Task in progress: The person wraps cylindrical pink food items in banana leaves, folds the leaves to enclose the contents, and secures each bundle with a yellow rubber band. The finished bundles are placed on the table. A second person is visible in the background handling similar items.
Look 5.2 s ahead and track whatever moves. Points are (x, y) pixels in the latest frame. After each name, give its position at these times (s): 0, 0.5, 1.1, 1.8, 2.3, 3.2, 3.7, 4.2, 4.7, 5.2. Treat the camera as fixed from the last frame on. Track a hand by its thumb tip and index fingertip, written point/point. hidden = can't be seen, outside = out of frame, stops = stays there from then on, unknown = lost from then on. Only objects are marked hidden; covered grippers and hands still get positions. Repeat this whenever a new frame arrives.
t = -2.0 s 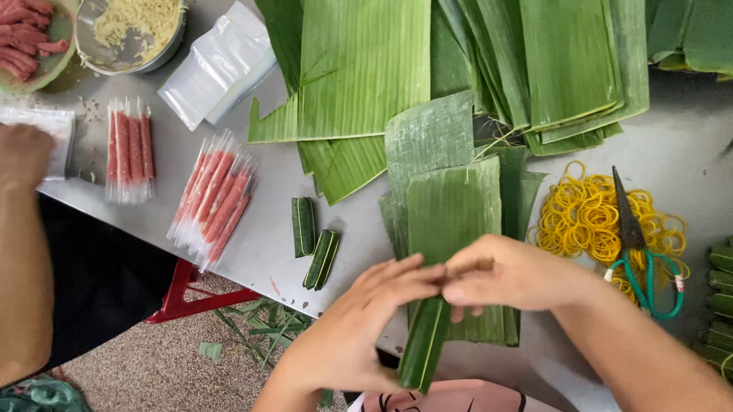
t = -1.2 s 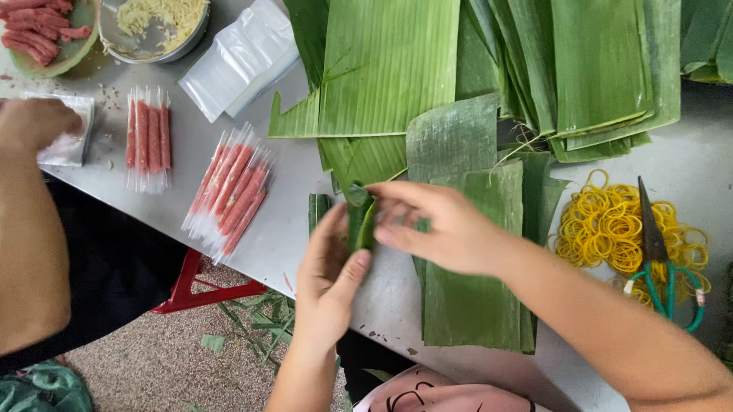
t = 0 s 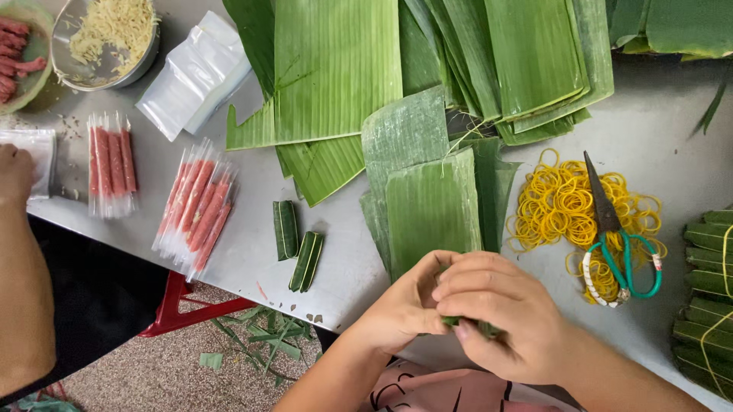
small banana leaf bundle: (467, 323) (485, 328) (480, 313) (453, 322) (421, 271) (428, 300) (242, 240) stops
large notched banana leaf: (336, 69) (336, 69) (336, 69) (336, 69) (336, 69) (336, 69) (336, 69) (330, 68) (312, 51) (364, 185)
yellow rubber band: hidden hidden hidden (490, 260) (474, 277) (448, 306) (235, 241) stops
left hand: (441, 325)/(466, 266) (466, 361)/(466, 273) (481, 364)/(458, 264) (442, 363)/(444, 257) (411, 298)/(431, 231) (450, 356)/(423, 245) (295, 281)/(231, 220) (287, 236)/(285, 211) (309, 193)/(307, 162) (267, 273)/(251, 231)
right hand: (451, 321)/(444, 301) (484, 292)/(470, 275) (545, 217)/(559, 207) (488, 280)/(479, 284) (455, 331)/(454, 313) (454, 296)/(434, 262) (347, 181)/(346, 175) (349, 125)/(351, 120) (333, 118)/(322, 105) (427, 174)/(418, 154)

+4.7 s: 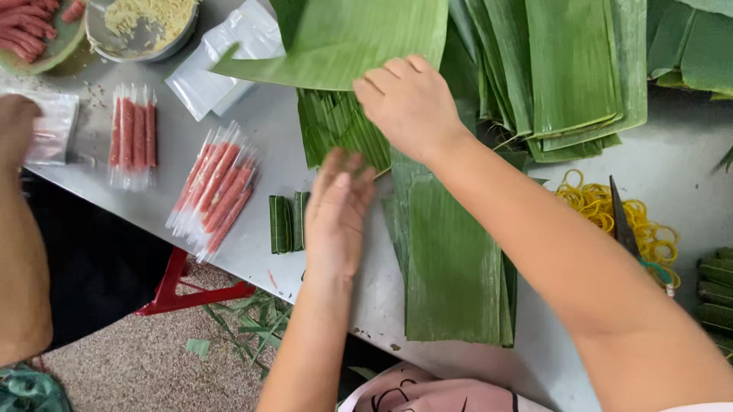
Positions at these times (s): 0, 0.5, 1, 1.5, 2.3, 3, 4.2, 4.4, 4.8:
large notched banana leaf: (361, 40) (401, 180) (489, 183) (493, 301) (532, 162) (619, 139) (509, 177) (439, 299) (475, 326)
long banana leaf strip: hidden hidden hidden hidden hidden (290, 189) (410, 76) stops
left hand: (345, 181)/(341, 151) (297, 257)/(281, 213) (227, 268)/(240, 268) (101, 135)/(84, 128) (468, 315)/(426, 206) (327, 189)/(335, 174) (414, 257)/(430, 236) (400, 230)/(442, 228) (489, 320)/(481, 302)
right hand: (374, 110)/(365, 95) (469, 176)/(456, 154) (504, 239)/(496, 244) (545, 227)/(534, 227) (557, 216)/(563, 205) (614, 170)/(607, 161) (439, 218)/(433, 195) (448, 313)/(428, 267) (484, 295)/(503, 274)

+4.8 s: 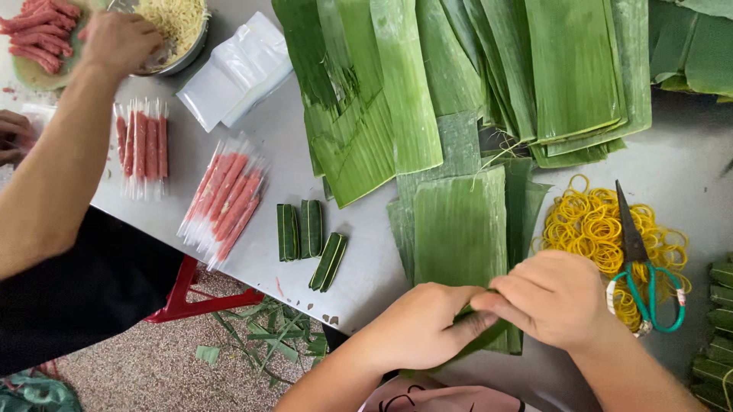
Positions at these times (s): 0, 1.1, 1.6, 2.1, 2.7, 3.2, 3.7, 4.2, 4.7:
large notched banana leaf: (472, 332) (465, 257) (461, 254) (461, 254) (463, 243) (463, 231) (455, 217) (454, 276) hidden
plastic-wrapped pink meat stick: hidden (253, 210) (433, 281) (469, 281) hidden hidden hidden hidden hidden
left hand: (486, 325)/(479, 308) (265, 224)/(250, 212) (404, 273)/(416, 266) (445, 285)/(435, 277) (457, 281)/(459, 261) (454, 267)/(451, 249) (450, 315)/(451, 290) (448, 321)/(447, 303) (456, 270)/(453, 257)
right hand: (481, 301)/(500, 280) (455, 331)/(450, 296) (479, 298)/(474, 294) (494, 289)/(505, 288) (484, 295)/(482, 267) (478, 269)/(474, 244) (476, 242)/(474, 212) (475, 318)/(472, 281) (470, 304)/(468, 273)

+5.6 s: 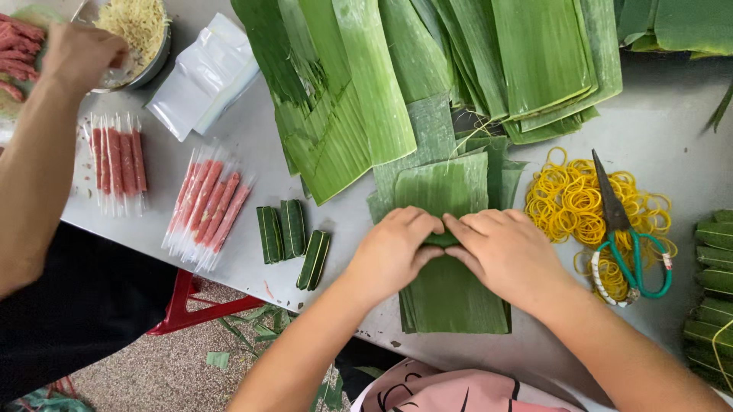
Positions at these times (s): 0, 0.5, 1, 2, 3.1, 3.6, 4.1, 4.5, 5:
banana leaf outer wrapper: (442, 229) (439, 194) (430, 191) (476, 279) (490, 322) (481, 315) (497, 317) (500, 328) (479, 313)
left hand: (437, 253)/(435, 230) (430, 216)/(430, 191) (439, 210)/(420, 163) (470, 321)/(459, 238) (460, 328)/(491, 281) (464, 333)/(495, 277) (486, 358)/(496, 277) (501, 369)/(491, 265) (486, 366)/(457, 256)
right hand: (452, 254)/(448, 219) (457, 219)/(450, 190) (460, 209)/(452, 172) (487, 322)/(469, 257) (475, 337)/(464, 306) (474, 340)/(471, 318) (510, 286)/(491, 281) (510, 279)/(490, 277) (584, 194)/(586, 186)

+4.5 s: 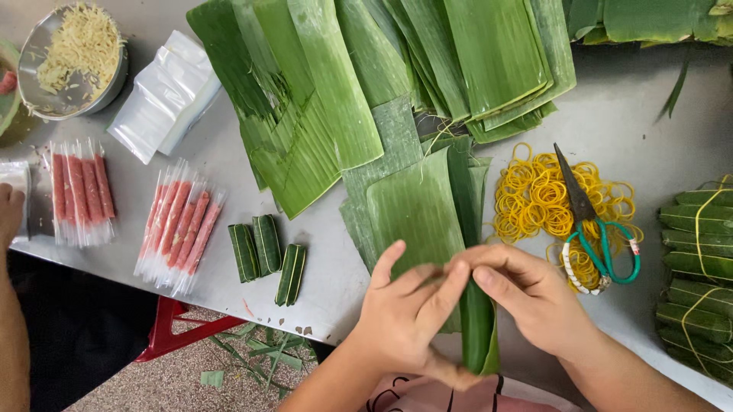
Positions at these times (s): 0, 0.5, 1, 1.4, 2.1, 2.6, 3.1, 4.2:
banana leaf outer wrapper: (479, 323) (455, 311) (422, 296) (406, 275) (385, 302) (423, 270) (410, 318) (230, 259)
yellow rubber band: hidden hidden (464, 287) (445, 268) (427, 271) (415, 273) (451, 264) hidden
left hand: (482, 364)/(461, 262) (468, 363)/(428, 256) (394, 341)/(440, 249) (379, 322)/(419, 232) (377, 350)/(388, 244) (424, 312)/(425, 235) (450, 333)/(371, 300) (273, 289)/(223, 233)
right hand: (485, 273)/(467, 271) (551, 180)/(553, 173) (486, 267)/(473, 265) (459, 281)/(463, 272) (578, 205)/(549, 225) (440, 324)/(443, 312) (464, 271)/(432, 233) (344, 207)/(341, 168)

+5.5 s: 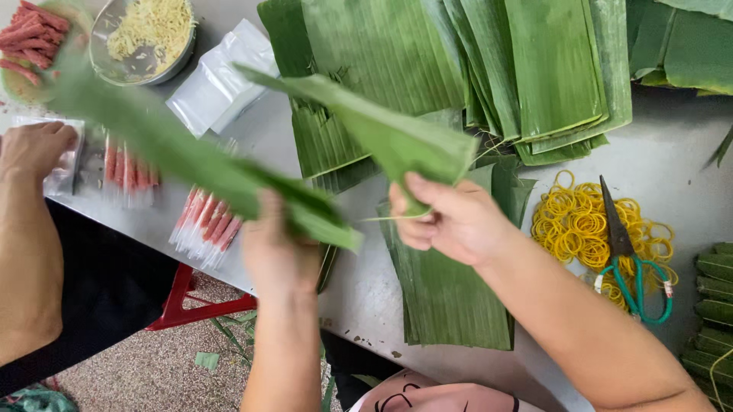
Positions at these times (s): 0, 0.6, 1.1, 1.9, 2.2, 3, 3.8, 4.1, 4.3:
long banana leaf strip: (212, 166) (233, 151) (271, 199) (261, 195) hidden hidden hidden hidden hidden
ribbed banana leaf piece: (389, 135) (400, 100) (400, 100) (388, 93) (294, 160) (131, 333) (420, 297) (457, 334) (464, 328)
pale banana leaf strip: hidden hidden hidden hidden hidden (385, 109) (395, 80) stops
left hand: (258, 193)/(268, 175) (304, 237)/(288, 218) (306, 240)/(302, 217) (298, 222)/(285, 196) (304, 211)/(311, 191) (116, 330)/(135, 321) (392, 250)/(418, 235) (472, 328)/(471, 310) (460, 340)/(449, 323)
right hand: (420, 178)/(416, 204) (366, 222)/(347, 213) (312, 284)/(298, 223) (362, 222)/(361, 179) (366, 309)/(369, 286) (417, 156)/(414, 166) (461, 311)/(428, 293) (463, 304)/(475, 284) (469, 303)/(477, 284)

